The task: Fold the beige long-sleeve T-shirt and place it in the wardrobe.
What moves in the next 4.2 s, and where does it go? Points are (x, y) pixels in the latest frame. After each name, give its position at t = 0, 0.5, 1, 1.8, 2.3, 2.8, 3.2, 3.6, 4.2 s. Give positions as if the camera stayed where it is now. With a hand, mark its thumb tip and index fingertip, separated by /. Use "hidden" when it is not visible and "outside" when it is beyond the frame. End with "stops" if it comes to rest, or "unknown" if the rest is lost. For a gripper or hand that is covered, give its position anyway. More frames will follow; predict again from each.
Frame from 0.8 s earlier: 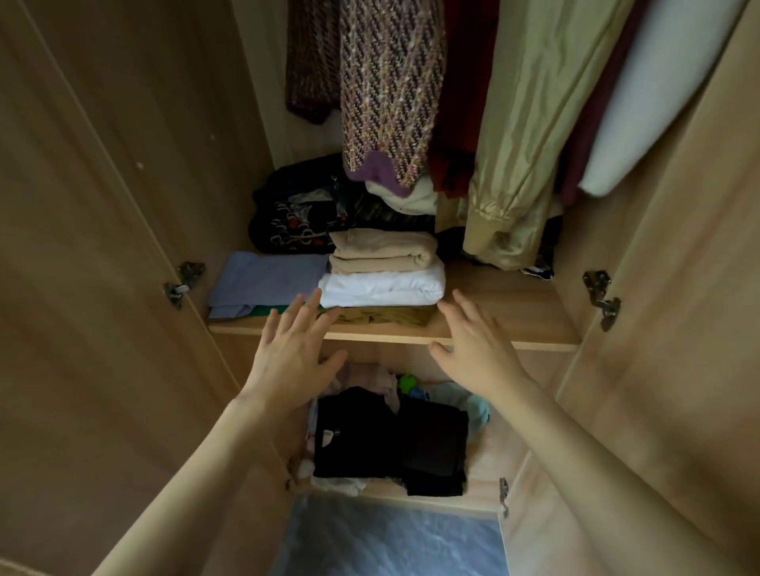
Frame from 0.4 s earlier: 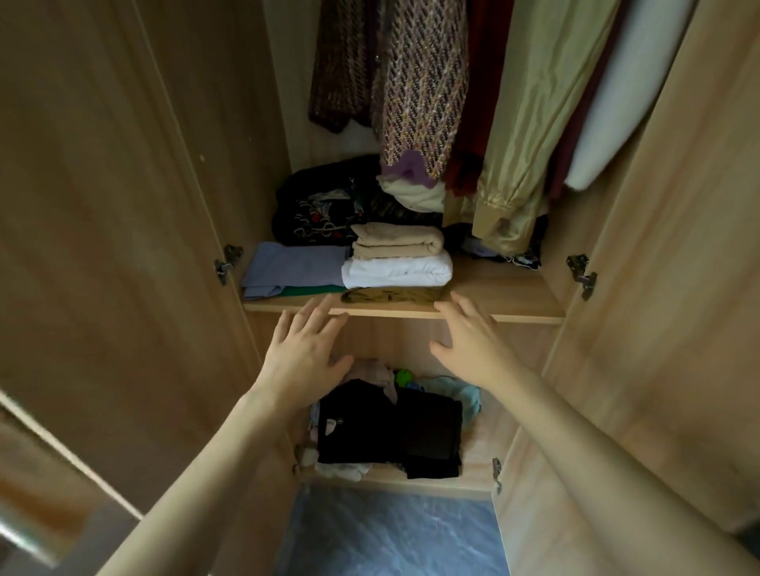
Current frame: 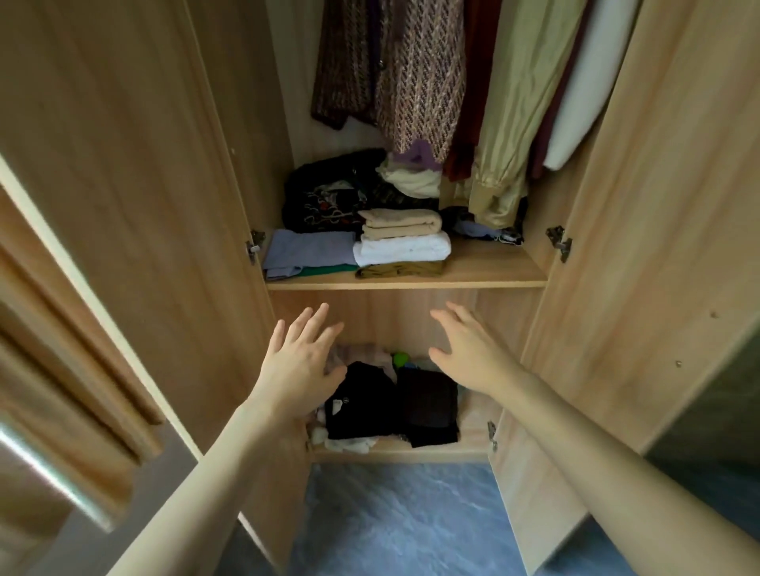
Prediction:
light wooden wardrobe door: (142, 232) (142, 232) (142, 232) (239, 172) (298, 129) (294, 133) (288, 130) (290, 157) (298, 151)
light wooden wardrobe door: (653, 267) (653, 267) (653, 267) (653, 267) (716, 145) (682, 150) (578, 128) (521, 147) (522, 147)
left hand: (344, 361)/(342, 317) (270, 365)/(263, 320) (148, 300)/(124, 259) (242, 254)/(256, 202) (415, 240)/(420, 223) (445, 250)/(445, 224) (416, 252)/(407, 219) (385, 271)/(382, 251) (394, 236)/(396, 240)
right hand: (429, 345)/(434, 308) (401, 343)/(407, 301) (367, 327)/(372, 288) (399, 281)/(402, 245) outside outside (545, 223)/(558, 186) (465, 275)/(476, 267) (428, 246)/(436, 260)

